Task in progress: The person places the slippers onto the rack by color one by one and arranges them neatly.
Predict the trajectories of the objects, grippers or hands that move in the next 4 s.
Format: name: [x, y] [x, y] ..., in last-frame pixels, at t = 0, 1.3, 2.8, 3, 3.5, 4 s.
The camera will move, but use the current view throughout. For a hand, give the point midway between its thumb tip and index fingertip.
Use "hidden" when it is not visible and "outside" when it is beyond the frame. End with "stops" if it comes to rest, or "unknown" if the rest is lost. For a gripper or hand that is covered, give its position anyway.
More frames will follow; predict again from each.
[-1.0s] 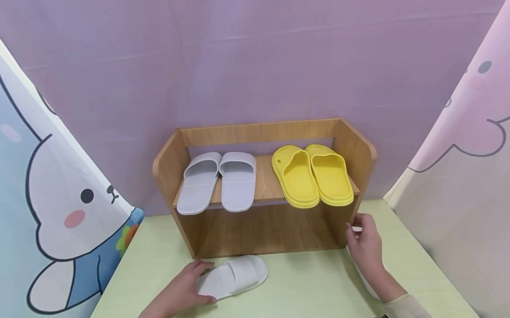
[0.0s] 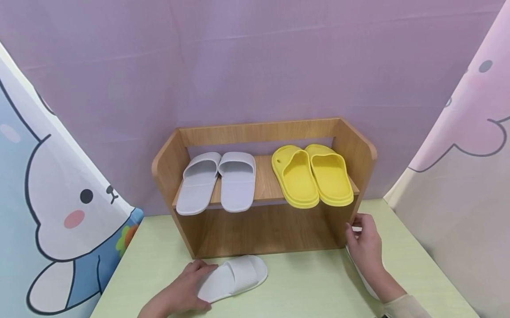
white slide slipper: [233, 278] [234, 270] [227, 238] [229, 236] [229, 231] [227, 228]
left hand: [214, 289] [216, 281] [216, 255] [219, 253] [221, 246] [220, 246]

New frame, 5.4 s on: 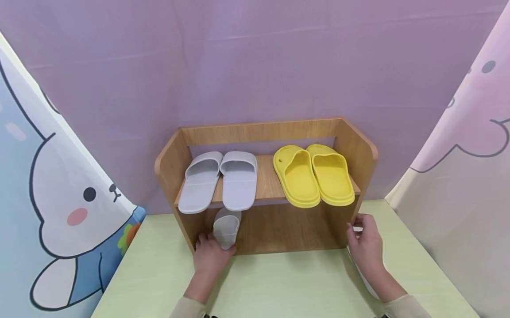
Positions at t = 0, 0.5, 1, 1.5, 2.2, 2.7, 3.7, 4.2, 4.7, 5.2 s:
left hand: [221, 243] [222, 243] [222, 244] [219, 244] [203, 251] [184, 243] [184, 232] stops
right hand: [352, 223] [351, 223] [351, 223] [351, 223] [352, 223] [352, 223] [351, 223] [353, 234] [361, 249] [366, 258]

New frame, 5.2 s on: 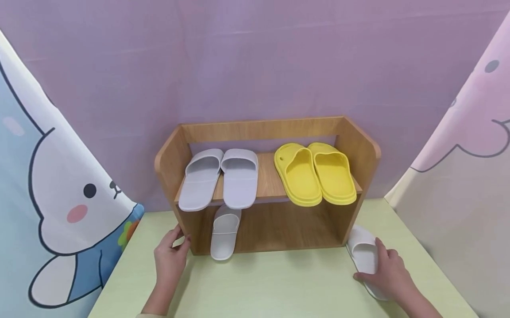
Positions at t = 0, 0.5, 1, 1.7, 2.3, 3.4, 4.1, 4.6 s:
white slide slipper: [367, 261] [368, 258] [368, 254] [372, 234] [377, 220] [393, 196] [401, 191] [396, 192]
right hand: [366, 257] [372, 264] [373, 262] [376, 248] [379, 237] [390, 215] [396, 209] [392, 211]

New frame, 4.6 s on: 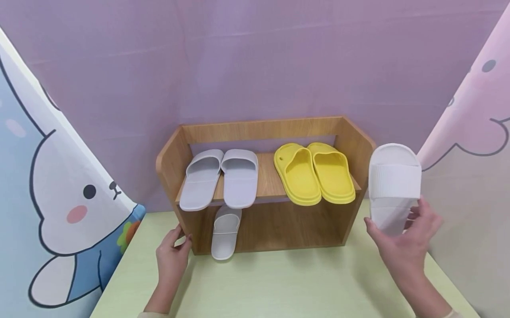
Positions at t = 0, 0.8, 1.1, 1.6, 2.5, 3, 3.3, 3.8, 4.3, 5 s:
white slide slipper: [394, 190] [360, 199] [344, 202] [314, 215] [282, 238] [276, 243] [273, 244] [270, 238] [266, 231] [261, 221]
right hand: [391, 210] [364, 219] [350, 222] [325, 233] [296, 252] [290, 256] [286, 256] [282, 250] [278, 243] [269, 232]

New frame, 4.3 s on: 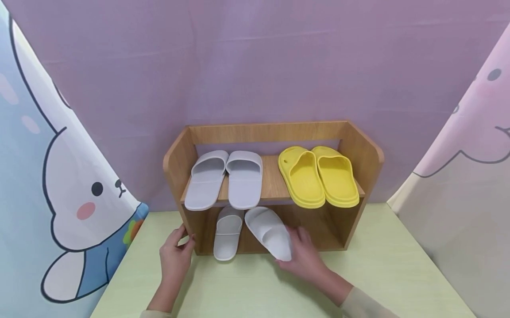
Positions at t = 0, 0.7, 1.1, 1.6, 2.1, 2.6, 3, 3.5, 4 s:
white slide slipper: [269, 232] [263, 223] [261, 221] [260, 223] [258, 228] [256, 232] stops
right hand: [280, 245] [271, 234] [267, 229] [265, 233] [262, 241] [258, 247] [256, 245] [253, 246] [259, 244]

